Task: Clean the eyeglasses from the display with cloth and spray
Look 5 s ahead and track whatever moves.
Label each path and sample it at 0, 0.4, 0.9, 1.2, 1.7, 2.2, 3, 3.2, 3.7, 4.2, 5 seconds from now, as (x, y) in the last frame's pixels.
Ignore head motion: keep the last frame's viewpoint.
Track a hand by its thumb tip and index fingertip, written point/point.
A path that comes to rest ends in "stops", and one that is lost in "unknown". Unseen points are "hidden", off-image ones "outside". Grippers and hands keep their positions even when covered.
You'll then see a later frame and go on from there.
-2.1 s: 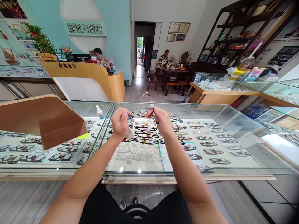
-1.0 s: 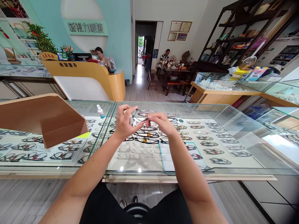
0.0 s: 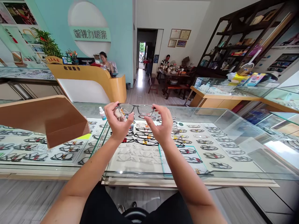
gray translucent eyeglasses: (136, 110) (145, 76) (148, 79) (149, 80) (150, 80) (149, 79) (148, 80) (148, 80) (148, 81) (148, 81) (146, 81)
cream cleaning cloth: (120, 116) (117, 92) (118, 92) (119, 93) (121, 93) stops
left hand: (133, 113)/(118, 103) (139, 90)/(114, 66) (141, 87)/(125, 71) (141, 87)/(128, 72) (142, 86)/(130, 74) (140, 86)/(130, 75) (142, 85)/(127, 74) (142, 86)/(128, 74) (144, 87)/(127, 75) stops
right hand: (146, 117)/(151, 106) (163, 89)/(173, 64) (164, 91)/(168, 72) (164, 91)/(169, 72) (164, 90)/(169, 72) (162, 89)/(169, 71) (161, 89)/(166, 74) (162, 88)/(167, 74) (162, 88)/(164, 75) (158, 88)/(162, 76) (157, 88)/(160, 78)

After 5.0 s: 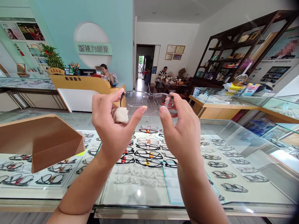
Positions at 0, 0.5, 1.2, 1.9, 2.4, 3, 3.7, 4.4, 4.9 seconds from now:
gray translucent eyeglasses: (149, 100) (149, 100) (148, 97) (148, 97) (149, 97) (147, 96) (148, 96) (144, 96) (141, 97)
left hand: (148, 107)/(125, 91) (147, 108)/(125, 91) (140, 103)/(124, 89) (140, 103)/(125, 89) (140, 104)/(125, 89) (141, 102)/(124, 86) (143, 103)/(125, 86) (141, 103)/(119, 85) (145, 107)/(115, 87)
right hand: (162, 107)/(164, 94) (160, 107)/(164, 95) (159, 106)/(168, 92) (160, 106)/(169, 92) (160, 106)/(170, 91) (157, 106)/(166, 90) (159, 107)/(170, 87) (154, 108)/(168, 84) (150, 107)/(162, 88)

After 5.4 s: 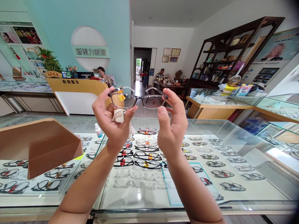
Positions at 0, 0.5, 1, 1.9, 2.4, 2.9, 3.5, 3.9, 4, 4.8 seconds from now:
gray translucent eyeglasses: (139, 100) (141, 101) (146, 104) (146, 105) (152, 116) (156, 104) (145, 105) (152, 120) (153, 130) (152, 131)
cream cleaning cloth: (119, 116) (120, 118) (124, 119) (123, 117) (130, 120) (130, 118) (134, 137) (141, 121) (145, 129) (127, 137)
left hand: (142, 113)/(110, 90) (144, 116)/(113, 93) (148, 117)/(120, 93) (146, 114)/(123, 88) (151, 120)/(140, 95) (148, 112)/(130, 97) (148, 107)/(142, 109) (148, 121)/(147, 122) (146, 130)/(147, 131) (143, 134)/(145, 136)
right hand: (160, 109)/(164, 88) (172, 103)/(164, 92) (177, 100)/(163, 96) (172, 100)/(161, 98) (153, 112)/(151, 121) (157, 106)/(155, 109) (147, 113)/(142, 112) (165, 99)/(171, 112) (166, 98)/(175, 113) (163, 103)/(175, 118)

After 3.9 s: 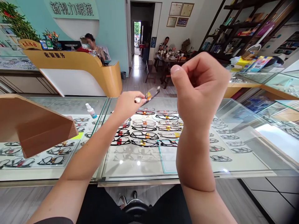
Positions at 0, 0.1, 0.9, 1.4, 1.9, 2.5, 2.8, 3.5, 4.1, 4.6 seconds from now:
gray translucent eyeglasses: (149, 96) (151, 109) (151, 110) (146, 108) stops
red and black eyeglasses: (145, 112) (145, 112) (145, 112) (145, 112) (152, 114) hidden hidden hidden hidden hidden
cream cleaning cloth: (137, 100) (142, 109) (124, 117) (123, 116) (122, 114) (124, 102) (119, 120) (118, 120) stops
left hand: (145, 100)/(144, 101) (144, 110)/(144, 111) (140, 114)/(142, 116) (149, 121)/(147, 119) (144, 111)/(145, 112) (135, 92)/(149, 81) (134, 85)/(138, 86) (138, 82)/(137, 88) (137, 80)/(136, 89) (137, 81)/(132, 91)
right hand: (169, 64)/(175, 84) (169, 62)/(180, 84) (164, 69)/(181, 90) (157, 67)/(168, 88) (163, 63)/(172, 90) (143, 86)/(152, 96) (147, 81)/(153, 93) (140, 88)/(147, 97) (141, 88)/(149, 98) (175, 65)/(174, 73)

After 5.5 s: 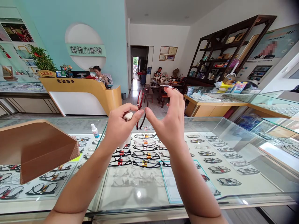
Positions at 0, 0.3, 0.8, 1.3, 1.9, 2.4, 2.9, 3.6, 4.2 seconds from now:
red and black eyeglasses: (143, 107) (143, 105) (131, 96) (142, 102) (152, 100) (145, 105) (147, 105) (152, 103) (143, 121)
cream cleaning cloth: hidden hidden hidden (131, 136) (132, 137) (124, 145) (125, 147) (120, 155) (120, 155)
small white spray bottle: (95, 131) (95, 131) (95, 131) (95, 131) (95, 131) (95, 131) (95, 131) (95, 131) (100, 124)
left hand: (144, 110)/(139, 116) (146, 108)/(140, 113) (130, 99)/(129, 104) (140, 106)/(140, 109) (142, 109)/(138, 107) (130, 134)/(129, 134) (129, 129)/(129, 131) (97, 123)/(92, 122) (106, 123)/(104, 121)
right hand: (150, 108)/(161, 87) (159, 111)/(160, 86) (152, 118)/(145, 99) (136, 117)/(136, 109) (145, 110)/(141, 104) (140, 118)/(136, 113) (143, 118)/(138, 113) (149, 116)/(144, 113) (139, 129)/(136, 127)

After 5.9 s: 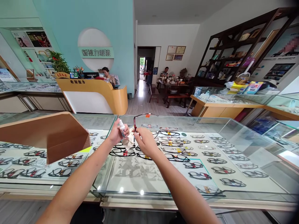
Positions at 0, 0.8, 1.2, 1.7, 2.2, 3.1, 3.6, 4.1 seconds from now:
red and black eyeglasses: (136, 126) (136, 128) (134, 130) (143, 125) (144, 125) stops
cream cleaning cloth: (130, 136) (130, 136) (130, 136) (130, 136) (130, 136) (130, 136) (128, 137) (121, 136)
small white spray bottle: (122, 129) (125, 133) (126, 134) (129, 132) (107, 120) (106, 124) stops
left hand: (121, 118)/(124, 131) (128, 124)/(129, 133) (129, 125)/(128, 133) (134, 129)/(132, 137) (112, 120)/(111, 121) (116, 124)/(111, 116) (135, 136)/(133, 133) (130, 125)/(128, 123)
right hand: (134, 133)/(133, 136) (135, 133)/(131, 137) (134, 135)/(130, 141) (141, 126)/(136, 130) (143, 126)/(138, 128) (145, 124)/(140, 126) stops

